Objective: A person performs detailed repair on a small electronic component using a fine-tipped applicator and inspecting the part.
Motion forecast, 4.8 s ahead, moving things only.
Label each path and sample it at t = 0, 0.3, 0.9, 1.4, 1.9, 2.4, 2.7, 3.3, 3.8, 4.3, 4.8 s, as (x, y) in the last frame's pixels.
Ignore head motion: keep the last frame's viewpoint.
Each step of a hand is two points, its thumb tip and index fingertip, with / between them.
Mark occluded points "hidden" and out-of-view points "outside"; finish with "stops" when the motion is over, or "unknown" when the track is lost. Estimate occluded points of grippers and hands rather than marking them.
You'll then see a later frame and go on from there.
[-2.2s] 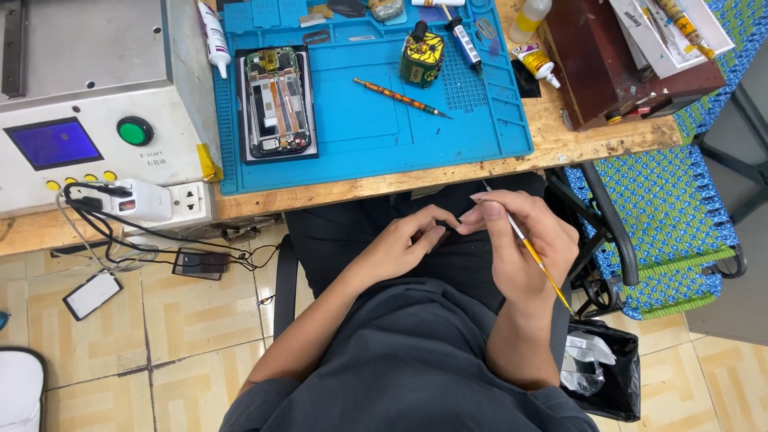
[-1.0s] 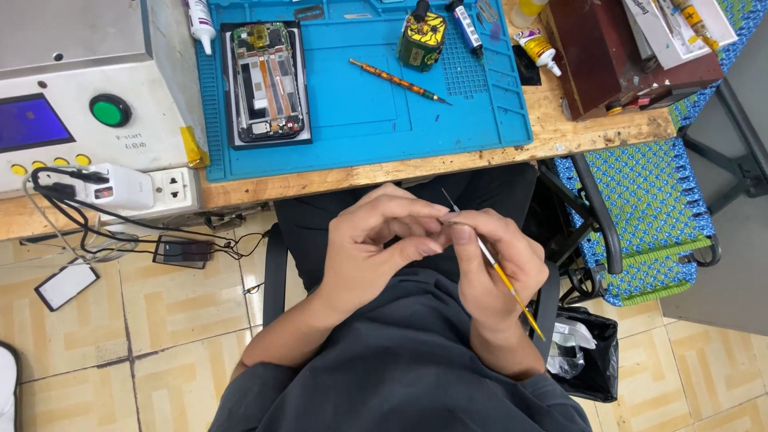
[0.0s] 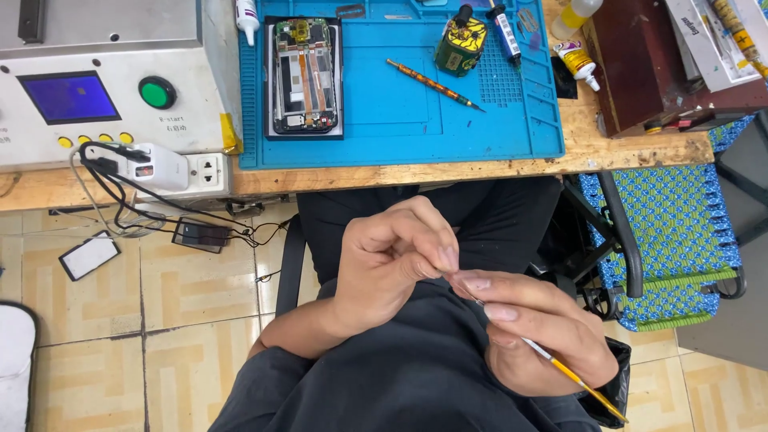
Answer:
yellow-handled craft knife: (546, 356) (549, 360) (544, 355) (544, 356) (545, 354) (538, 338) (536, 336) (539, 342) (543, 353) (558, 356) (559, 353)
left hand: (433, 271)/(443, 266) (436, 278)/(442, 273) (432, 276)/(442, 271) (433, 277)/(439, 272) (434, 274)/(440, 269) (441, 258)/(443, 259) (443, 260)/(447, 266) (431, 266)/(439, 267) (430, 285)/(441, 278) stops
right hand: (498, 330)/(497, 310) (505, 329)/(498, 313) (496, 334)/(488, 310) (497, 335)/(487, 308) (494, 328)/(487, 306) (491, 305)/(478, 285) (497, 312)/(483, 290) (502, 327)/(490, 303) (491, 327)/(500, 317) (497, 331)/(493, 317) (497, 326)/(494, 315)

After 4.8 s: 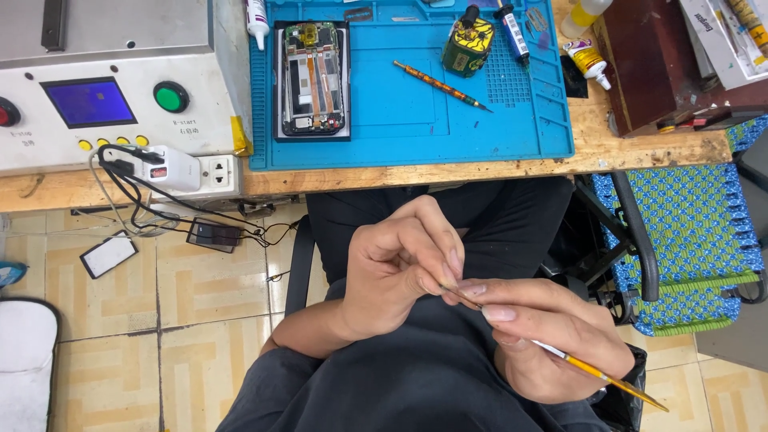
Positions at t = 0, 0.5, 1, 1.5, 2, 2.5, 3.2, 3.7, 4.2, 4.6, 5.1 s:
yellow-handled craft knife: (562, 354) (546, 353) (529, 339) (529, 336) (536, 337) (527, 337) (522, 336) (531, 329) (529, 328) (536, 328) (525, 329)
tiny electronic component: (448, 288) (448, 277) (443, 272) (440, 277) (442, 273) (442, 266) (444, 273) (446, 268) (449, 271) (447, 272) (436, 269)
left hand: (434, 280)/(446, 278) (434, 272)/(445, 268) (434, 262)/(439, 270) (425, 269)/(439, 274) (429, 265)/(443, 267) (433, 258)/(442, 266) (434, 262)/(444, 269) (434, 258)/(447, 265) (437, 261)/(451, 268) (437, 259)/(447, 267) (425, 262)/(440, 260)
right hand: (499, 326)/(496, 315) (480, 315)/(479, 304) (479, 308)/(474, 295) (486, 316)/(478, 295) (490, 313)/(482, 296) (479, 309)/(473, 289) (478, 309)/(474, 290) (485, 305)/(481, 286) (487, 310)/(484, 290) (494, 308)/(487, 289) (490, 310)/(480, 289)

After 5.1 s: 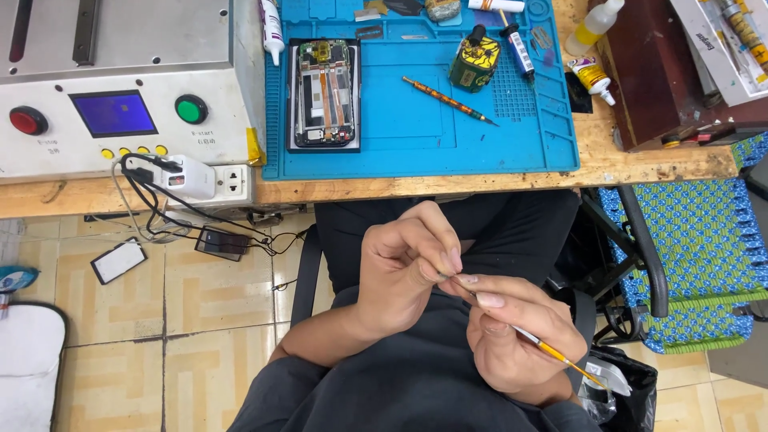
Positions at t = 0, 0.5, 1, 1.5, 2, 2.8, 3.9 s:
yellow-handled craft knife: (530, 337) (526, 339) (541, 345) (535, 345) (528, 348) (532, 345) (600, 251)
left hand: (433, 270)/(447, 269) (429, 273)/(443, 268) (437, 269)/(451, 266) (445, 266)/(456, 267) (447, 276)/(457, 279) (437, 280)/(448, 283) (532, 245)/(533, 228)
right hand: (495, 318)/(486, 298) (487, 320)/(479, 300) (494, 319)/(483, 296) (488, 315)/(482, 296) (489, 324)/(487, 304) (492, 330)/(492, 311) (544, 239)/(557, 231)

